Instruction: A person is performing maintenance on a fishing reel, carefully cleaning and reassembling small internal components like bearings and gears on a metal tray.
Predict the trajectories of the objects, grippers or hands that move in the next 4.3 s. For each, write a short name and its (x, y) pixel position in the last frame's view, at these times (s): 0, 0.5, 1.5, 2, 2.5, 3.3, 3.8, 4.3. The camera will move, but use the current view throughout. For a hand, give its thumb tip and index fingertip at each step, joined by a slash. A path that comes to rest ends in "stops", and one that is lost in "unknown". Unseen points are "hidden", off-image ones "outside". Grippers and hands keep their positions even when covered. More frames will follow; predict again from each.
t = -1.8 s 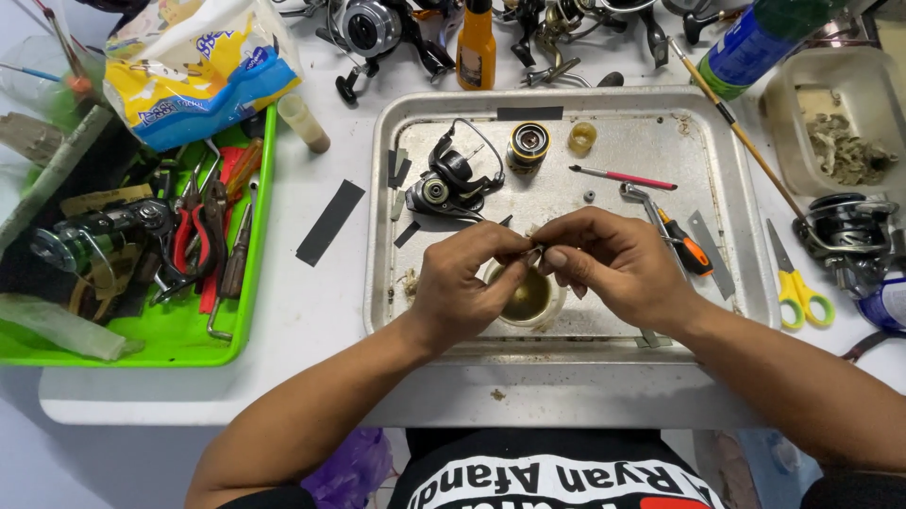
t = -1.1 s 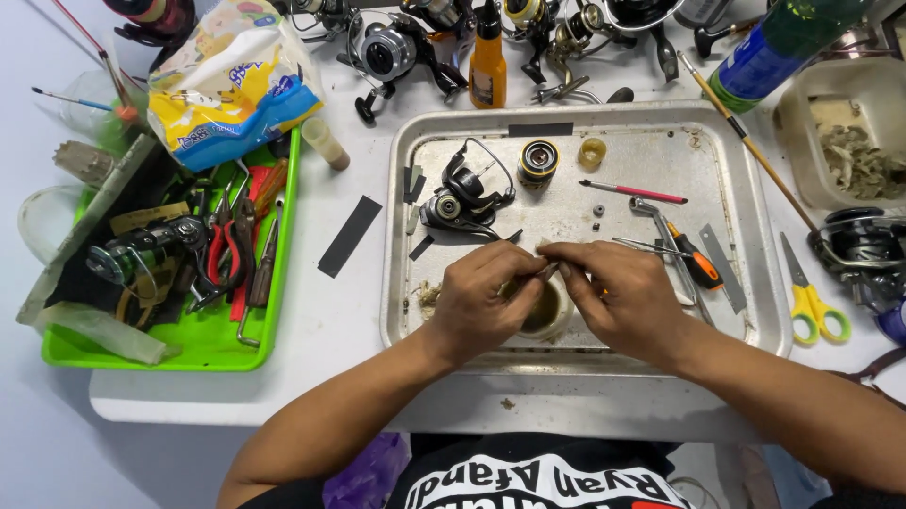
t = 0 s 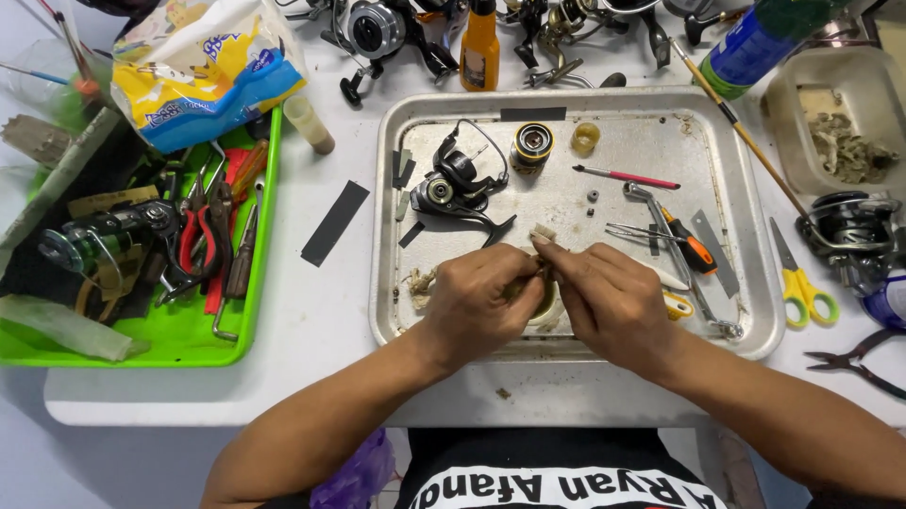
left hand: (547, 273)/(539, 282) (544, 274)/(535, 283) (538, 267)/(534, 275) (543, 262)/(537, 273) (545, 267)/(532, 273) (524, 256)/(523, 272) (529, 267)/(523, 278) (534, 269)/(521, 283)

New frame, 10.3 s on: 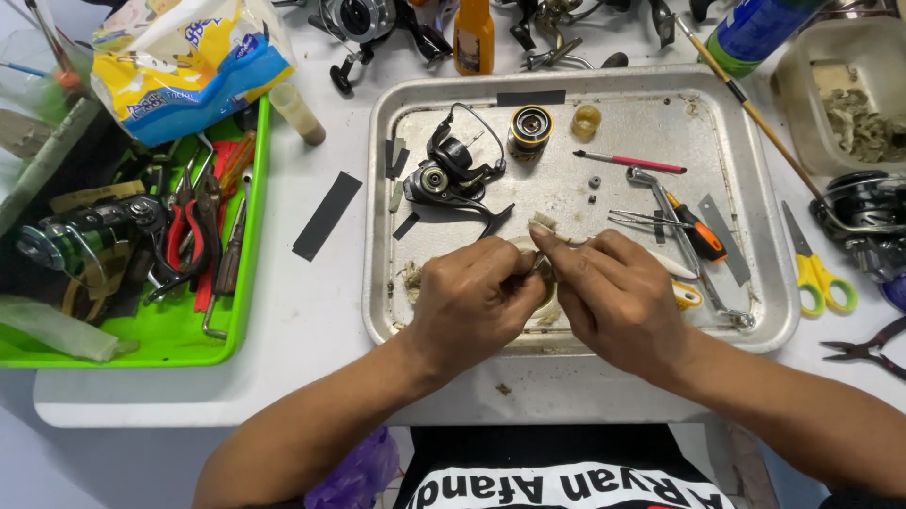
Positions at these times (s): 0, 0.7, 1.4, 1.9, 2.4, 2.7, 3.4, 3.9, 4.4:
small metal reel part: (541, 262) (545, 266) (546, 260) (548, 254) (556, 260) (565, 267) (542, 266) stops
left hand: (542, 263)/(528, 279) (548, 259)/(538, 275) (549, 258)/(535, 269) (543, 256)/(539, 257) (544, 260)/(552, 251) (553, 281)/(565, 268) (554, 281)/(551, 281) (553, 285)/(542, 293) (551, 288)/(542, 291)
right hand: (560, 261)/(527, 235) (570, 264)/(536, 240) (566, 259)/(535, 234) (581, 240)/(551, 210) (595, 248)/(575, 235) (594, 269)/(573, 250) (577, 262)/(539, 251) (589, 273)/(544, 256) (591, 274)/(546, 257)

